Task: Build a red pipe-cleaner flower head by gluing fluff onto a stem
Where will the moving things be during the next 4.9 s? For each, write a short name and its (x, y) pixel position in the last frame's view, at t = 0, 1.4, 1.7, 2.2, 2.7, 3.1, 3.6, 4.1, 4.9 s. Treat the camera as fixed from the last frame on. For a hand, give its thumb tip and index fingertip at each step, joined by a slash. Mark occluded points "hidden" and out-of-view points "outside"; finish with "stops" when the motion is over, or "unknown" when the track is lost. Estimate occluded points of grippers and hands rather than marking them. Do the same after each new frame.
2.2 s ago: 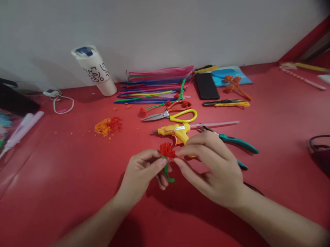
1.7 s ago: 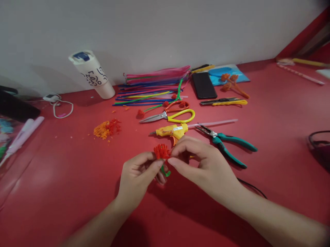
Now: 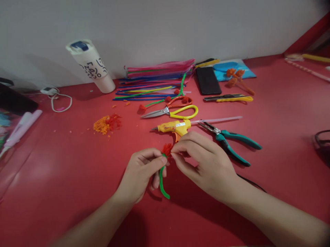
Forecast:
left hand: (166, 157)/(163, 167) (165, 158)/(163, 167) (164, 158)/(164, 167) (165, 159)/(164, 168) (166, 159)/(164, 168) (166, 158)/(164, 166) (165, 159)/(164, 168) (166, 158)/(164, 166) (170, 157)/(172, 167)
right hand: (176, 151)/(173, 159) (176, 153)/(173, 160) (174, 154)/(172, 159) (174, 153)/(172, 160) (174, 153)/(172, 160) (174, 155)/(171, 158) (176, 153)/(173, 162) (175, 153)/(172, 161) (175, 146)/(171, 144)

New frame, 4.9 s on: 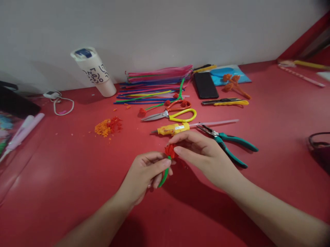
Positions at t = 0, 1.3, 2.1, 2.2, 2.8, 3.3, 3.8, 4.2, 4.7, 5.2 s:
red pipe-cleaner flower with green stem: (169, 158) (144, 141) (143, 141) (143, 141) (143, 141) (143, 139) (141, 139) (146, 142) (148, 143) (163, 153)
yellow hot glue gun: (176, 130) (205, 142) (198, 158) (198, 158) (199, 158) (191, 157) (181, 131) (175, 133) stops
left hand: (170, 159)/(172, 169) (145, 143)/(147, 148) (145, 143)/(145, 148) (145, 143)/(145, 148) (145, 142)/(144, 149) (143, 139)/(143, 147) (142, 138)/(144, 145) (148, 141)/(149, 148) (149, 143)/(152, 150) (163, 152)/(165, 161)
right hand: (175, 149)/(171, 146) (184, 150)/(185, 151) (175, 162)/(182, 170) (174, 162)/(182, 171) (173, 163)/(179, 170) (172, 162)/(175, 165) (180, 140)/(186, 145) (179, 142)/(184, 144) (168, 156)/(168, 161) (176, 149)/(177, 154)

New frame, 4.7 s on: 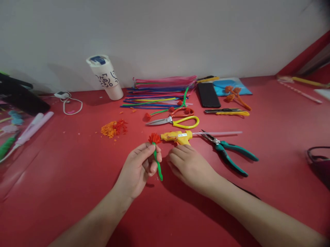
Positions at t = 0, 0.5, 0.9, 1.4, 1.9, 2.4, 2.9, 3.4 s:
red pipe-cleaner flower with green stem: (155, 146) (168, 156) (171, 160) (171, 160) (171, 160) (171, 159) (169, 169) (168, 170)
left hand: (156, 146)/(158, 153) (168, 156)/(170, 164) (172, 161)/(174, 169) (172, 160)/(173, 169) (173, 161)/(172, 170) (170, 164)/(172, 168) (162, 171)/(177, 168) (158, 169)/(172, 165)
right hand: (171, 160)/(171, 165) (180, 153)/(181, 158) (180, 153)/(180, 159) (181, 156)/(180, 155) (183, 157)/(182, 164) (183, 163)/(184, 171) (182, 171)/(182, 179) (183, 170)/(182, 180)

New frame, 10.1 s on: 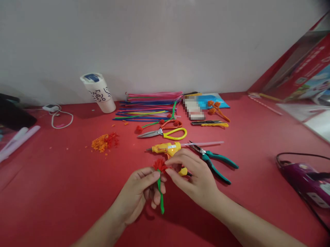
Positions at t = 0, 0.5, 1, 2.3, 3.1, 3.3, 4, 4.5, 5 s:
red pipe-cleaner flower with green stem: (159, 173) (160, 174) (160, 175) (149, 164) (143, 159) (144, 159) stops
yellow hot glue gun: (169, 149) (169, 149) (169, 149) (180, 136) (181, 170) (180, 170) (183, 170) (181, 170) (178, 168)
left hand: (160, 171)/(162, 181) (163, 175)/(165, 185) (163, 176)/(164, 187) (151, 165)/(154, 172) (144, 159)/(144, 167) (146, 159)/(146, 168) stops
right hand: (169, 168)/(166, 168) (169, 171)/(166, 175) (169, 171)/(168, 176) (184, 141)/(183, 142) (173, 178)/(176, 182) (173, 178)/(173, 180) (174, 176)/(183, 186) (174, 175)/(182, 185) (172, 173)/(183, 184)

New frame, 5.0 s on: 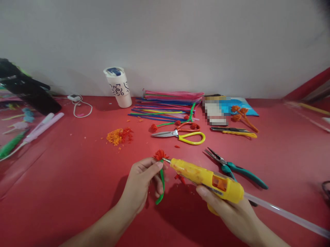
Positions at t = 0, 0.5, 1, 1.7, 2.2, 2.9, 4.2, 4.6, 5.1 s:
red pipe-cleaner flower with green stem: (161, 162) (161, 162) (159, 160) (160, 161) (162, 163) (172, 174) (168, 167) (177, 177) (179, 181)
yellow hot glue gun: (207, 180) (207, 181) (203, 184) (193, 157) stops
small red pipe-cleaner piece: hidden hidden hidden hidden hidden (191, 174) (200, 174) (184, 177) (188, 179)
left hand: (163, 162)/(162, 172) (163, 162)/(162, 173) (161, 162)/(162, 174) (161, 162)/(164, 169) (164, 163)/(167, 170) (174, 174)/(177, 183) (170, 170)/(173, 178) (177, 180)/(182, 190) (180, 182)/(184, 193)
right hand: (194, 182)/(203, 195) (193, 183)/(204, 196) (189, 186)/(194, 194) (194, 163)/(203, 169) (189, 190)/(190, 196) (193, 176)/(194, 178) (200, 173)/(206, 175) (183, 182)/(183, 180) (193, 179)/(191, 186)

